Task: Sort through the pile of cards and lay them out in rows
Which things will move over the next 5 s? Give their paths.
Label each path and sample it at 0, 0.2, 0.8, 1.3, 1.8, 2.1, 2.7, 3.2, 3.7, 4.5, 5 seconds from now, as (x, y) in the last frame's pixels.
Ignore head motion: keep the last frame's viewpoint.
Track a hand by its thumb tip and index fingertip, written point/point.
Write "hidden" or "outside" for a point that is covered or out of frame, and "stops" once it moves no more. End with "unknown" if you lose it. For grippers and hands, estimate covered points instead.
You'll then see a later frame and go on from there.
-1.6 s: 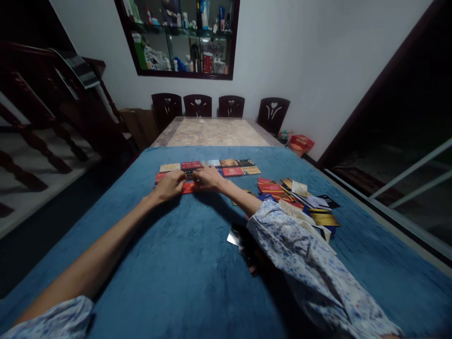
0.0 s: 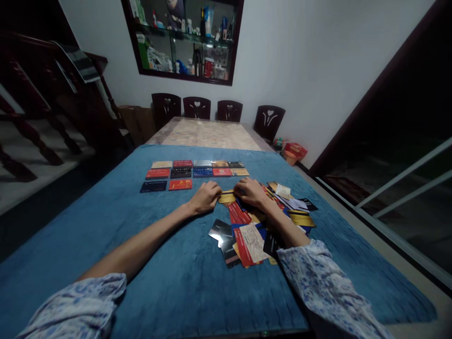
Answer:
gold card: (227, 197) (228, 198) (228, 196) (227, 196) (226, 189) (226, 188) (227, 182) (224, 184) stops
left hand: (218, 195)/(220, 197) (220, 197)/(222, 196) (221, 201)/(223, 197) (220, 193)/(221, 195) (215, 188)/(218, 187) (214, 189)/(218, 188) (215, 189)/(219, 188) (217, 186)/(220, 185) (213, 187)/(215, 188) (211, 189)/(218, 181) (211, 192)/(216, 179)
right hand: (236, 192)/(234, 193) (236, 193)/(234, 193) (235, 193)/(232, 192) (232, 192)/(231, 192) (235, 191)/(234, 192) (235, 190)/(235, 191) (235, 179)/(231, 178) (226, 182)/(224, 180) (232, 186)/(227, 185) (232, 187)/(226, 180) (232, 190)/(226, 180)

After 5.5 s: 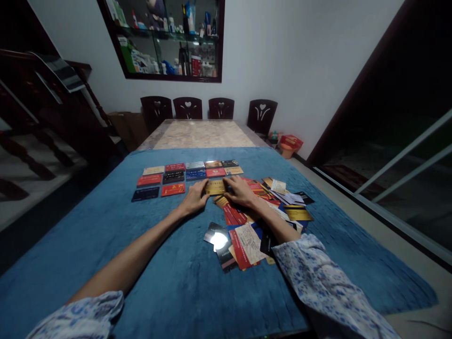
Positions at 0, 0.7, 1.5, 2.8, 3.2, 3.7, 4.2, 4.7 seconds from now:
gold card: (215, 187) (216, 188) (215, 184) (213, 161) stops
left hand: (207, 195)/(210, 180) (207, 195)/(211, 183) (208, 192)/(210, 185) (207, 168)/(208, 164) (207, 167)/(207, 165) (207, 169)/(207, 167) (206, 168)/(208, 166) (209, 164)/(212, 163)
right hand: (224, 194)/(221, 180) (224, 195)/(221, 182) (225, 191)/(223, 184) (222, 168)/(220, 164) (221, 167)/(219, 165) (221, 168)/(219, 166) (221, 168)/(218, 164) (223, 165)/(220, 163)

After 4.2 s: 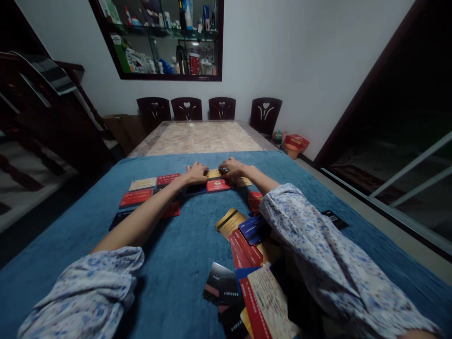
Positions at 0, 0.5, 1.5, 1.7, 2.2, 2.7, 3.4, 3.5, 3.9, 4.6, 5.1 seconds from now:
blue card: (254, 229) (254, 229) (254, 229) (254, 229) (258, 227) (255, 228) (248, 224) (247, 223) (241, 215) (239, 211) (239, 209)
left hand: (207, 178)/(208, 174) (209, 174)/(213, 172) (230, 202)/(235, 201) (234, 209)/(239, 207) (251, 231)/(252, 223) (252, 241)/(249, 227) (233, 229)/(232, 228) (231, 226)/(233, 228) (224, 215)/(230, 218) (224, 214)/(234, 203) (225, 217)/(233, 201)
right hand: (223, 177)/(220, 172) (226, 174)/(222, 171) (252, 193)/(249, 195) (256, 201)/(253, 202) (262, 217)/(255, 217) (259, 224)/(251, 219) (255, 227)/(247, 220) (255, 223)/(247, 219) (254, 213)/(245, 207) (255, 213)/(244, 200) (253, 216)/(244, 199)

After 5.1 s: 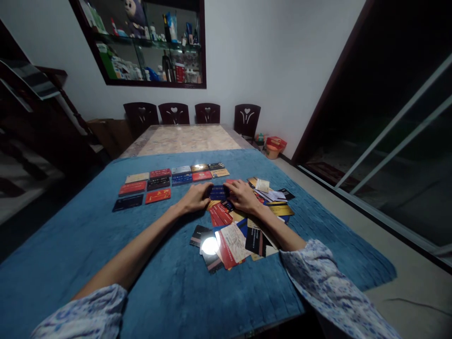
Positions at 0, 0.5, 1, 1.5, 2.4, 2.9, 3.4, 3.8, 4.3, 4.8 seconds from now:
blue card: (218, 192) (218, 193) (217, 193) (211, 194) (187, 186) (180, 179) stops
left hand: (208, 199)/(214, 187) (207, 200)/(214, 187) (207, 200)/(213, 189) (202, 202)/(207, 191) (180, 194)/(185, 184) (174, 187)/(178, 180) (174, 186)/(177, 180) (175, 186)/(178, 180) stops
right hand: (230, 198)/(223, 185) (227, 199)/(222, 185) (226, 200)/(222, 186) (220, 201)/(217, 188) (199, 191)/(196, 182) (192, 184)/(190, 178) stops

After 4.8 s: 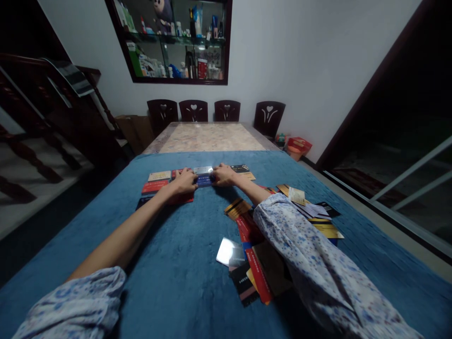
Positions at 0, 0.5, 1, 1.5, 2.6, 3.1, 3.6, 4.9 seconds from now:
left hand: (196, 186)/(198, 183) (195, 185)/(198, 185) (204, 185)/(208, 189) (219, 190)/(224, 193) (255, 201)/(254, 202) (256, 202)/(253, 204) (255, 197)/(252, 202) (250, 192)/(258, 187)
right hand: (213, 185)/(211, 178) (216, 183)/(212, 177) (235, 180)/(231, 182) (252, 189)/(251, 191) (273, 200)/(267, 194) (273, 202)/(267, 198) (275, 199)/(269, 196) (277, 193)/(268, 184)

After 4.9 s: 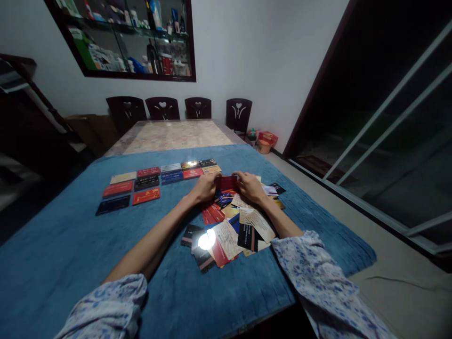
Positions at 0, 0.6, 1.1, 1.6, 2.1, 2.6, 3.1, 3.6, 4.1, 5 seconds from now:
red card: (226, 183) (226, 183) (225, 184) (225, 184) (224, 183) (220, 185) (213, 189) (203, 193) (185, 196) (154, 200)
left hand: (215, 184)/(222, 179) (215, 188)/(222, 180) (215, 190)/(221, 179) (216, 191)/(221, 180) (215, 191)/(219, 185) (210, 193)/(214, 187) (203, 198)/(207, 190) (193, 201)/(197, 191) (174, 205)/(180, 194) (140, 211)/(149, 197)
right hand: (238, 182)/(231, 175) (237, 185)/(230, 176) (234, 189)/(230, 177) (234, 189)/(229, 179) (232, 190)/(229, 180) (228, 192)/(225, 182) (222, 196)/(218, 185) (210, 199)/(209, 188) (193, 204)/(194, 194) (165, 206)/(166, 198)

